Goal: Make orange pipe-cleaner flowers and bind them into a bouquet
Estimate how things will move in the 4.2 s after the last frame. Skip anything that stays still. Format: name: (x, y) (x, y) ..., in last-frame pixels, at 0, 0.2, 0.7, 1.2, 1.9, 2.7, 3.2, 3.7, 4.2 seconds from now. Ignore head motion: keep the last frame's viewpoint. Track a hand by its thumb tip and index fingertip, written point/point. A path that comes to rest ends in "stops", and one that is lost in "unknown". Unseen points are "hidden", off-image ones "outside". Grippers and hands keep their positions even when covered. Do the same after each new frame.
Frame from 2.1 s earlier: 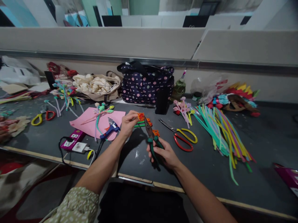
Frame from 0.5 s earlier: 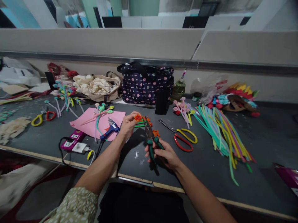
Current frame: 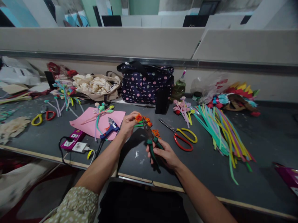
orange pipe-cleaner flower: (138, 118) (139, 118) (141, 116) (134, 114) (137, 118) (138, 118) stops
left hand: (141, 120)/(141, 119) (140, 120)/(140, 119) (141, 119)/(141, 117) (137, 116)/(137, 114) (141, 120)/(141, 120) (141, 120)/(141, 122) (141, 120)/(141, 120) (141, 120)/(142, 121) (140, 119)/(140, 119)

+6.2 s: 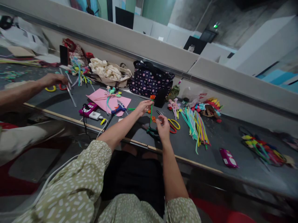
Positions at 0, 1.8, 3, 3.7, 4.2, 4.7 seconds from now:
orange pipe-cleaner flower: (152, 107) (165, 148) (155, 151) (167, 173) (162, 172) (156, 162)
bunch of orange pipe-cleaner flowers: (148, 111) hidden (163, 147) (180, 166) (177, 161) (165, 157)
right hand: (157, 120)/(159, 116) (163, 147)/(162, 146) (157, 160)/(155, 156) (169, 181)/(170, 177) (168, 178)/(168, 172) (163, 174)/(162, 168)

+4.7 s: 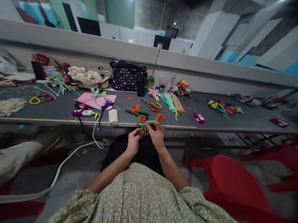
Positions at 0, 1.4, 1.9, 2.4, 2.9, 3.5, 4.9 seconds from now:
orange pipe-cleaner flower: (142, 123) (145, 123) (148, 123) (145, 122) (147, 122) (148, 123) (150, 117)
bunch of orange pipe-cleaner flowers: (148, 119) (152, 116) (155, 120) (154, 117) (153, 116) (153, 115) (157, 112)
left hand: (144, 132)/(145, 130) (146, 132)/(146, 131) (147, 130)/(147, 128) (149, 130)/(149, 130) (149, 129)/(148, 129) stops
right hand: (147, 125)/(147, 124) (145, 129)/(145, 128) (147, 127)/(146, 127) (148, 127)/(146, 126) (148, 126)/(148, 125) (150, 124)/(151, 124) (151, 124)/(153, 125)

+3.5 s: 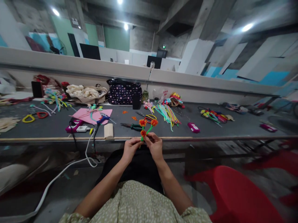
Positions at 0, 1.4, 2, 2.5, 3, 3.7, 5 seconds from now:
orange pipe-cleaner flower: (143, 136) (145, 130) (141, 131) (140, 134) (142, 136) (142, 140) (141, 140)
bunch of orange pipe-cleaner flowers: (148, 128) (151, 125) (152, 128) (146, 127) (150, 129) (148, 135) (144, 133)
right hand: (145, 137)/(145, 137) (145, 137)/(147, 138) (145, 138)/(148, 139) (145, 140)/(147, 140) (145, 143)/(146, 142) stops

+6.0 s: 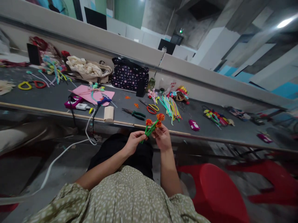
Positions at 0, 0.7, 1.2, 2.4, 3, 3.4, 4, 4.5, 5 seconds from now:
right hand: (156, 127)/(153, 125) (170, 140)/(170, 138) (147, 133)/(147, 133) (147, 135)/(147, 134) (148, 134)/(148, 134) (147, 134)/(148, 133) (150, 133)/(150, 132) stops

